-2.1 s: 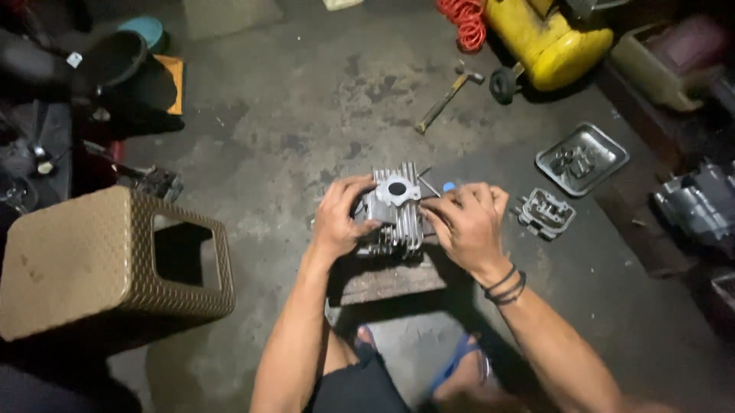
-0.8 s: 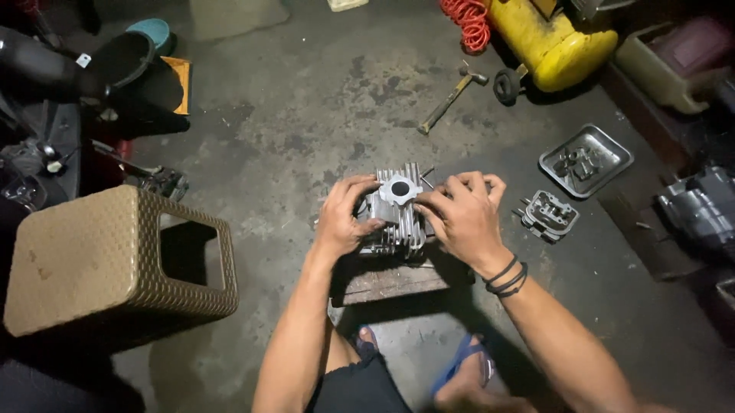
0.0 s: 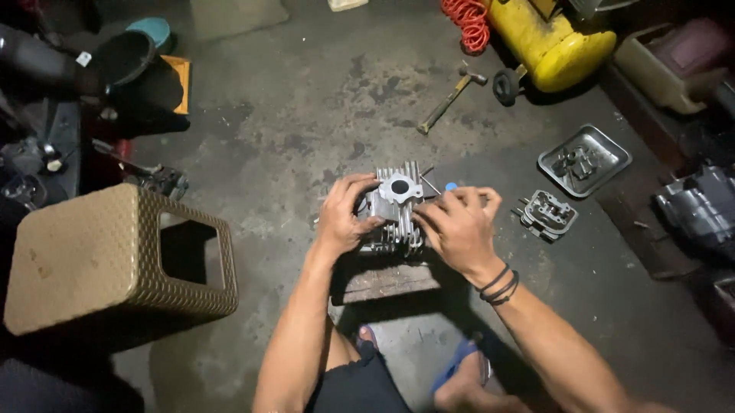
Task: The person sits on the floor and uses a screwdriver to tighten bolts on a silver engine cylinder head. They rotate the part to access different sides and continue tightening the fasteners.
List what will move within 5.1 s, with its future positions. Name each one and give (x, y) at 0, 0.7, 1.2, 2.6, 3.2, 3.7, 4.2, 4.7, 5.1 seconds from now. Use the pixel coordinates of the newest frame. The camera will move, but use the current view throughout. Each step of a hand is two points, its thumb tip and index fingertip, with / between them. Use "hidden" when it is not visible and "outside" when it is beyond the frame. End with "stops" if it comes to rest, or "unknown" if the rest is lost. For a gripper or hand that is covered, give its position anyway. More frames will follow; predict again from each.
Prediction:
silver finned engine cylinder head: (390, 212) (396, 212) (397, 214) (395, 200) (413, 207) (411, 211) stops
thin metal screwdriver: (420, 210) (419, 257) (418, 259) (430, 235) (433, 248) (434, 251) (423, 250) stops
left hand: (390, 222)/(380, 183) (391, 224)/(381, 185) (393, 226)/(383, 187) (394, 208)/(384, 177) (396, 215)/(394, 182) (405, 214)/(394, 186) (413, 189)/(399, 176) (404, 191)/(394, 180) (406, 189)/(396, 177)
right hand: (413, 212)/(418, 211) (417, 263)/(424, 269) (419, 261)/(422, 264) (427, 239)/(435, 248) (438, 250)/(431, 268) (435, 255)/(438, 271) (426, 252)/(431, 261) (421, 253)/(426, 279) (423, 250)/(422, 273)

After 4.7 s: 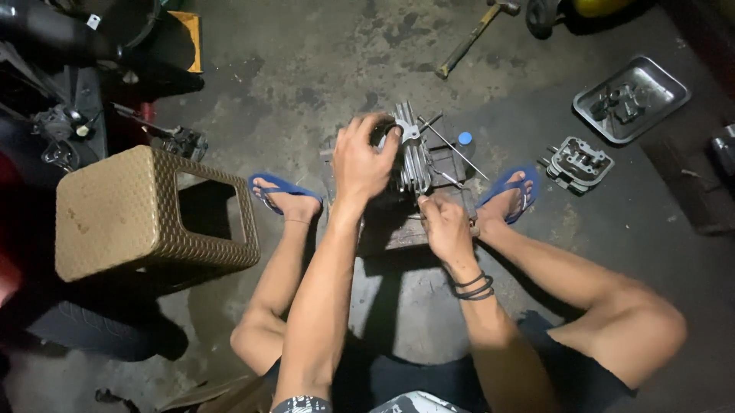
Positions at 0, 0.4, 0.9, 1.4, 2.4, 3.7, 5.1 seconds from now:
right hand: (422, 198)/(427, 226) (424, 195)/(423, 220) (425, 196)/(421, 216) (431, 195)/(425, 215) (429, 195)/(424, 214) (425, 191)/(420, 210) (428, 196)/(429, 213)

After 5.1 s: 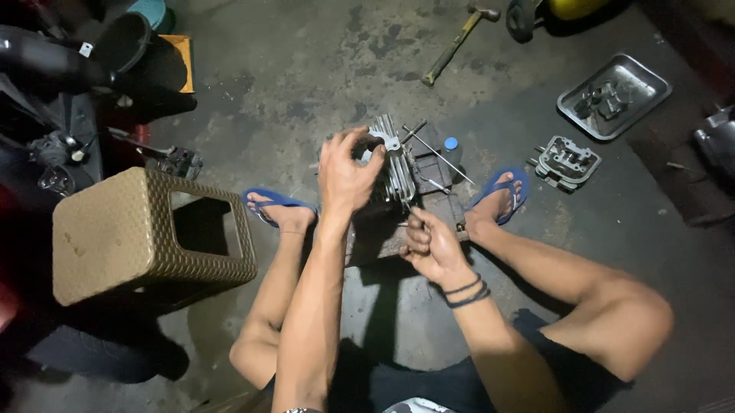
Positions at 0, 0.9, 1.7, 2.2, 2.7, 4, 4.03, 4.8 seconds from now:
right hand: (418, 205)/(420, 222) (417, 200)/(417, 216) (415, 206)/(410, 225) (410, 200)/(403, 219) (416, 205)/(409, 228) (417, 208)/(412, 228) stops

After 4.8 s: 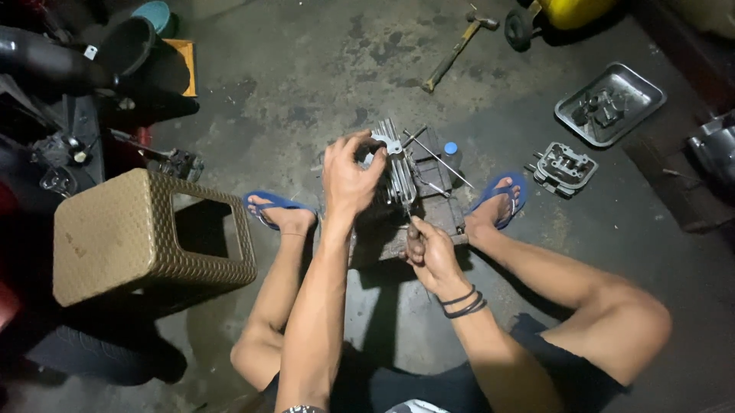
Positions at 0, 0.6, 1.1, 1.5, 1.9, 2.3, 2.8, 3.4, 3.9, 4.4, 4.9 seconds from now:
thin metal screwdriver: (411, 217) (412, 216) (412, 206) (414, 207) (417, 211) (416, 212) (413, 205) (414, 201) (418, 210) (416, 201) (417, 213)
right hand: (418, 216)/(416, 235) (419, 216)/(415, 233) (418, 206)/(413, 226) (418, 205)/(414, 224) (419, 207)/(415, 225) (419, 211)/(415, 228) (416, 202)/(414, 222) (418, 200)/(414, 220) (421, 203)/(417, 224) (421, 199)/(417, 220) (422, 210)/(418, 232)

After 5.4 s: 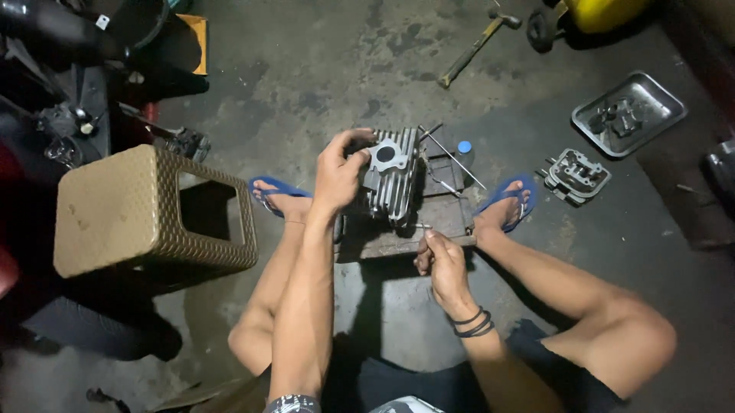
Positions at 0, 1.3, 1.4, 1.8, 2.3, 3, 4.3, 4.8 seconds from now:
silver finned engine cylinder head: (386, 178) (376, 158) (378, 157) (375, 154) (377, 154) (371, 146) (383, 144) (383, 144)
thin metal screwdriver: (425, 233) (424, 230) (423, 232) (425, 231) (403, 197) (412, 166) (400, 158) (397, 156)
left hand: (365, 154)/(374, 139) (351, 125)/(362, 112) (352, 121)/(363, 110) (354, 114)/(366, 102) (354, 113)/(368, 101) (346, 115)/(349, 104) (358, 105)/(374, 107) (359, 105)/(372, 108)
right hand: (431, 232)/(421, 249) (433, 233)/(435, 227) (432, 232)/(431, 228) (436, 237)/(436, 228) (403, 195)/(423, 168) (394, 162)/(424, 114) (397, 159)/(395, 153) (393, 156)/(391, 148)

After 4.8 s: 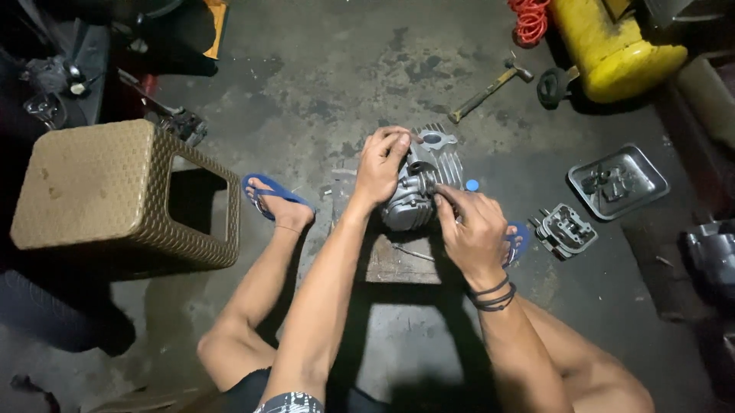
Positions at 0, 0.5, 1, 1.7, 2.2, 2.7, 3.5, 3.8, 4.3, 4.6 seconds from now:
thin metal screwdriver: (442, 195) (451, 172) (464, 166) (438, 174) (442, 173) (444, 175) (439, 176) (442, 181) (442, 178) (440, 175)
right hand: (438, 195)/(438, 187) (440, 168)/(440, 160) (456, 164)/(453, 161) (437, 174)/(433, 165) (442, 173)/(436, 165) (440, 173)/(434, 165) (440, 179)/(436, 165) (442, 183)/(437, 172) stops

